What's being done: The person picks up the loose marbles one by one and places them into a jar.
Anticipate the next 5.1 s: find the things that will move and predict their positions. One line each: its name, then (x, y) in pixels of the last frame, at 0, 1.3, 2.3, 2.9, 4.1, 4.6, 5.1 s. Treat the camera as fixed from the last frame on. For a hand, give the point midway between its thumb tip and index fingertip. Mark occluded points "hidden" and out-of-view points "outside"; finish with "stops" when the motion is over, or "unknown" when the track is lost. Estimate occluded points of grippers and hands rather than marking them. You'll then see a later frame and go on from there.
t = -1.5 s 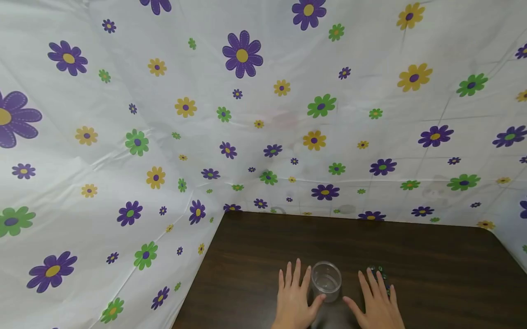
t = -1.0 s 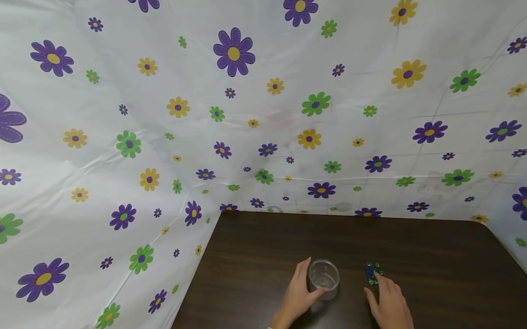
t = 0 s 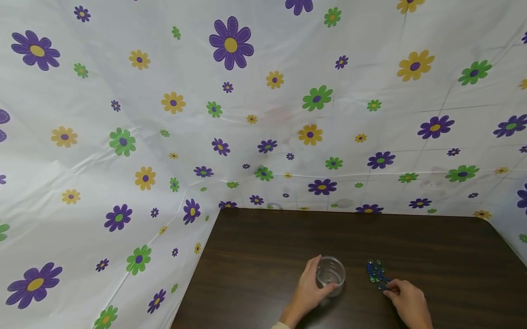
small glass marble: (385, 289) (371, 279) (341, 269) (336, 270) (335, 271) (334, 271) hidden
right hand: (392, 295) (377, 282) (346, 272) (341, 273) (341, 273) (341, 273) (346, 271)

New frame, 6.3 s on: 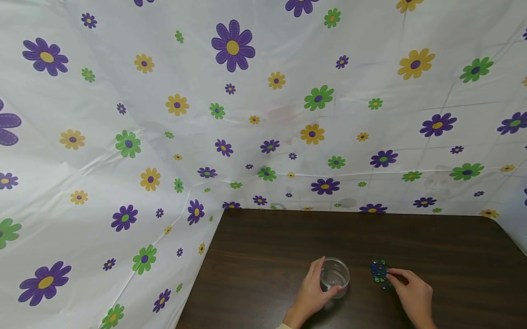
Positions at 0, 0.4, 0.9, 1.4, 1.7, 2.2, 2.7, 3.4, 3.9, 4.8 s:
small glass marble: hidden hidden (393, 284) (391, 283) (389, 283) (389, 283) (390, 283) (396, 281) (388, 273) (346, 266)
right hand: (394, 276) (403, 280) (401, 284) (398, 285) (398, 286) (397, 285) (397, 286) (404, 284) (395, 277) (351, 269)

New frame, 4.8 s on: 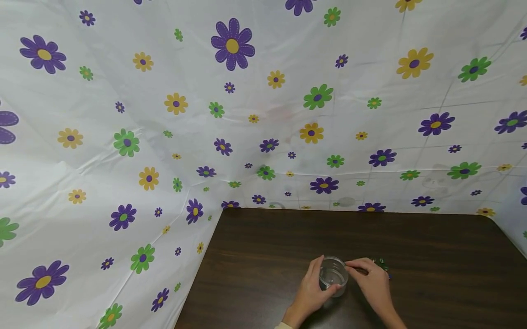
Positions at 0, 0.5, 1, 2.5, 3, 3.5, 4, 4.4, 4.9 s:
small glass marble: (345, 265) (337, 270) (336, 270) (335, 270) hidden hidden hidden hidden hidden
right hand: (350, 268) (342, 272) (341, 272) (341, 273) (353, 271) (367, 274) (383, 279) (388, 283) (389, 285)

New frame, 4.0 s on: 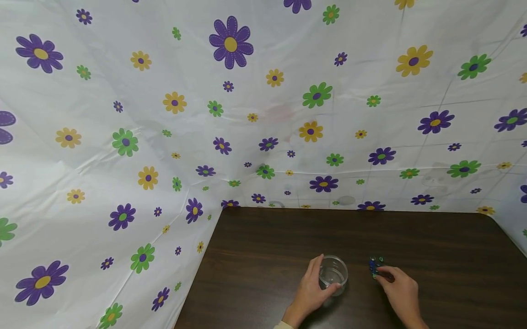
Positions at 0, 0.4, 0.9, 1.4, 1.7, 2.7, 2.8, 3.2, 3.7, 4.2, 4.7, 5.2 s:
dark blue glass marble: (382, 283) (382, 283) (381, 279) (381, 279) (381, 280) (381, 279) (381, 279) (376, 272) (362, 263) (344, 265) (340, 268) (338, 269)
right hand: (383, 277) (388, 281) (388, 283) (387, 284) (387, 284) (387, 284) (387, 283) (384, 276) (368, 266) (350, 267) (345, 271) (344, 271)

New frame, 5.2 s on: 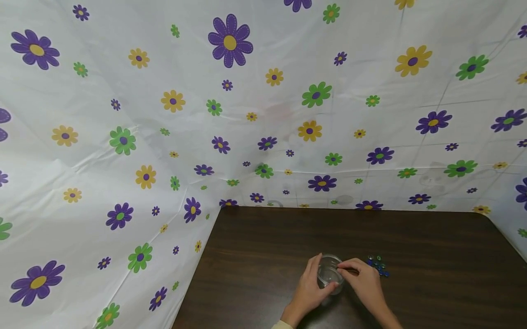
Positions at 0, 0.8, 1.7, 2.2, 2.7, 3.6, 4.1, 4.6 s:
right hand: (343, 270) (343, 271) (355, 267) (373, 267) (392, 269) (394, 272) stops

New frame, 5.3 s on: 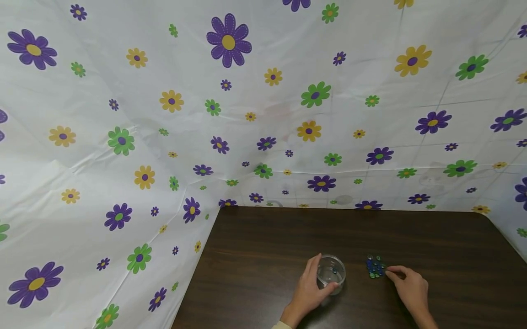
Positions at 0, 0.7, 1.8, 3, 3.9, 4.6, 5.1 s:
blue glass marble: (385, 271) (373, 263) (341, 259) (332, 263) (332, 263) hidden hidden
right hand: (393, 273) (380, 266) (347, 259) (339, 264) (338, 263) (358, 264) (376, 270)

